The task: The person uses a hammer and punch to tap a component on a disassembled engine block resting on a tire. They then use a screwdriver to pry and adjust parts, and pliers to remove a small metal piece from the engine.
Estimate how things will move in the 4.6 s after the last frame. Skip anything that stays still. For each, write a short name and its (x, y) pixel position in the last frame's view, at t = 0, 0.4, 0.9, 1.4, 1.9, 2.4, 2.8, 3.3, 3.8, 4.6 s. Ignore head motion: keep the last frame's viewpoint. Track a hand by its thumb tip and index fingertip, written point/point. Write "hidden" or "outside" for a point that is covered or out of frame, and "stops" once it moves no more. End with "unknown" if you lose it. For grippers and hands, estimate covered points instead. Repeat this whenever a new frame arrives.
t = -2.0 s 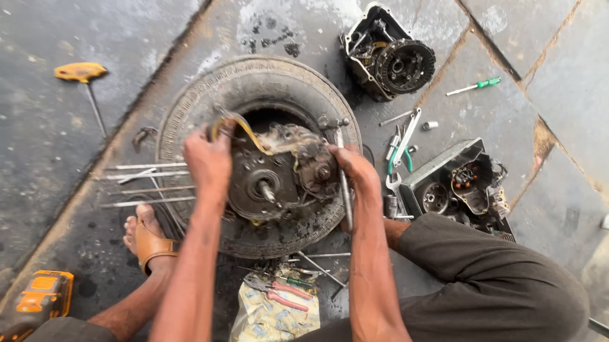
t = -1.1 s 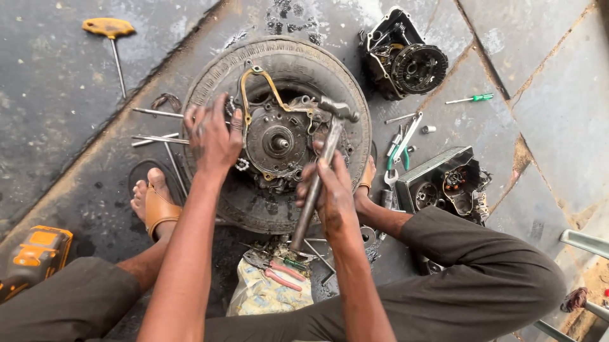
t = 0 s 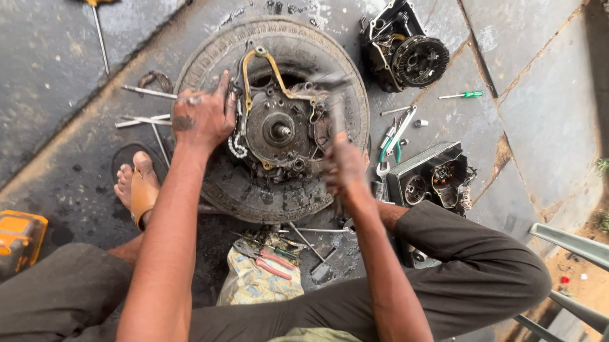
ball-peen hammer: (338, 133) (338, 129) (358, 129) (393, 131) (372, 121) (324, 133) (349, 131) (346, 129) (347, 122) (365, 117)
left hand: (233, 98)/(224, 76) (233, 99)/(224, 75) (228, 99)/(222, 78) (230, 97)/(224, 78) (230, 96)/(224, 76) (231, 97)/(223, 77) (230, 95)/(224, 75) (233, 97)/(223, 76) (233, 97)/(217, 116) (230, 94)/(216, 114)
right hand: (334, 137)/(325, 156) (336, 137)/(324, 150) (345, 141)/(332, 155) (384, 132)/(359, 145) (366, 137)/(356, 146) (318, 152)/(324, 125) (328, 145)/(338, 118) (352, 136)/(362, 111) (346, 134)/(343, 116) (364, 122)/(363, 103)

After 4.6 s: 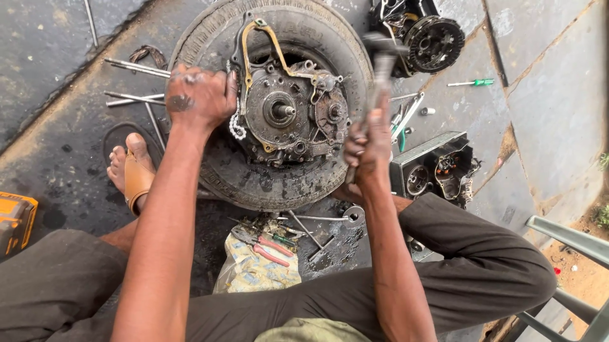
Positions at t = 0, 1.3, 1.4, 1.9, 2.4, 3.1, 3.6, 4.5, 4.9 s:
ball-peen hammer: (373, 103) (338, 111) (311, 114) (372, 89) (382, 88) (332, 113) (317, 124) (384, 96) (319, 117)
right hand: (372, 108)/(371, 88) (334, 118)/(336, 101) (315, 134)/(319, 104) (370, 97)/(359, 111) (373, 109)/(394, 78) (335, 135)/(323, 153) (324, 140)/(320, 164) (387, 108)/(362, 133) (342, 106)/(334, 138)

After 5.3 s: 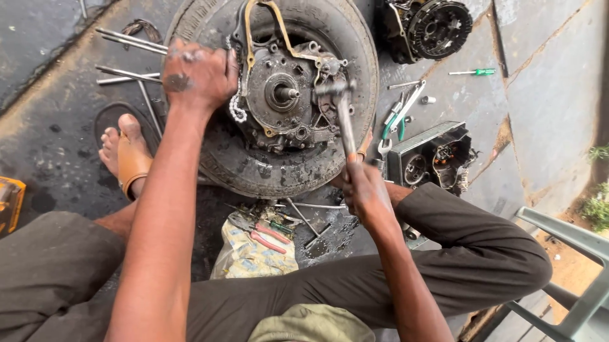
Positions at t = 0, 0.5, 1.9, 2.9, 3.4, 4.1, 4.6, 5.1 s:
ball-peen hammer: (347, 138) (403, 137) (371, 82) (358, 99) (328, 97) (332, 99) (385, 81) (413, 90)
right hand: (355, 159)/(348, 178) (390, 152)/(373, 180) (373, 99)/(353, 124) (327, 121)/(323, 143) (330, 106)/(324, 131) (337, 112)/(335, 140) (367, 100)/(354, 124) (364, 114)/(358, 130)

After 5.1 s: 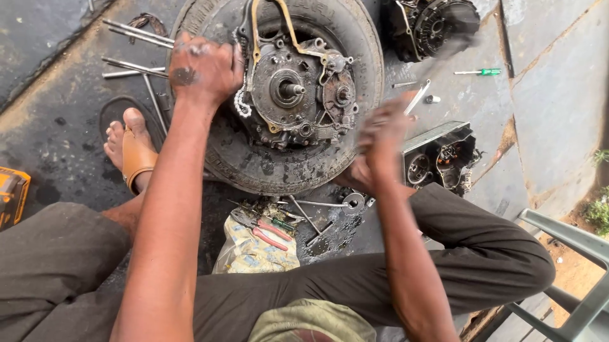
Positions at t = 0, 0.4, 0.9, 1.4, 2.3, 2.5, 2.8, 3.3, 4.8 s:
ball-peen hammer: (419, 90) (380, 82) (326, 88) (373, 69) (360, 138) (332, 150) (384, 134) (354, 138) (318, 206)
left hand: (239, 47)/(220, 66) (236, 40)/(221, 60) (240, 44)/(222, 63) (236, 45)/(220, 64) (236, 37)/(221, 58) (236, 40)/(219, 55) (238, 38)/(221, 56) (238, 39)/(218, 59) (230, 37)/(217, 53)
right hand: (369, 114)/(362, 130) (364, 95)/(345, 120) (332, 104)/(330, 130) (369, 91)/(356, 117) (363, 155)/(352, 172) (333, 167)/(330, 183) (376, 146)/(357, 166) (356, 157)/(350, 175) (314, 198)/(308, 207)

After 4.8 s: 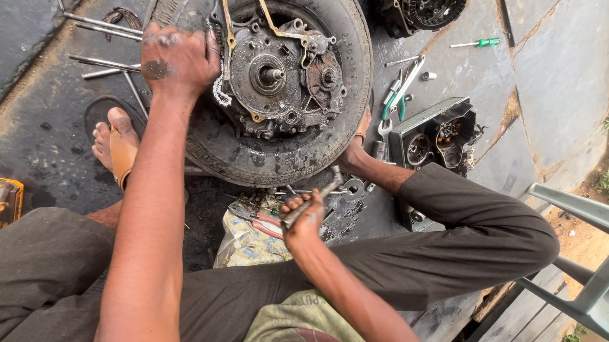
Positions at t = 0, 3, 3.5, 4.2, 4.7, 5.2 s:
ball-peen hammer: (316, 198) (241, 196) (246, 233) (304, 92) (325, 65) (329, 68)
pink-handled pliers: (259, 220) (247, 219) (207, 218) stops
right hand: (311, 189)/(306, 200) (261, 221)/(257, 213) (244, 215)/(236, 224) (305, 109)/(291, 109) (315, 95)/(309, 114) (332, 88)/(318, 112)

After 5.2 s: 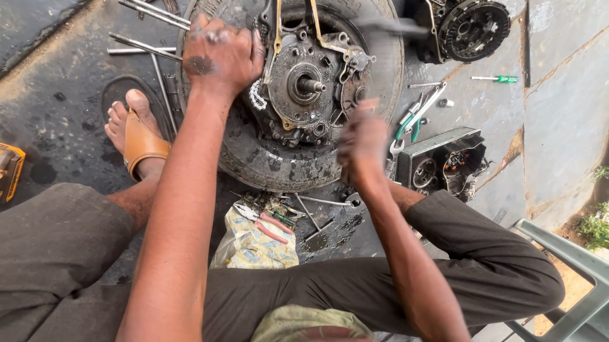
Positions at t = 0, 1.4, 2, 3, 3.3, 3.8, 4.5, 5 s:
ball-peen hammer: (373, 85) (339, 93) (409, 76) (375, 60) (347, 83) (397, 67) (346, 82) (416, 61)
right hand: (376, 107)/(357, 127) (386, 99)/(368, 124) (383, 94)/(371, 116) (361, 84)/(359, 116) (348, 96)/(349, 126) (385, 87)/(373, 116) (344, 103)/(340, 127) (382, 83)/(372, 112)

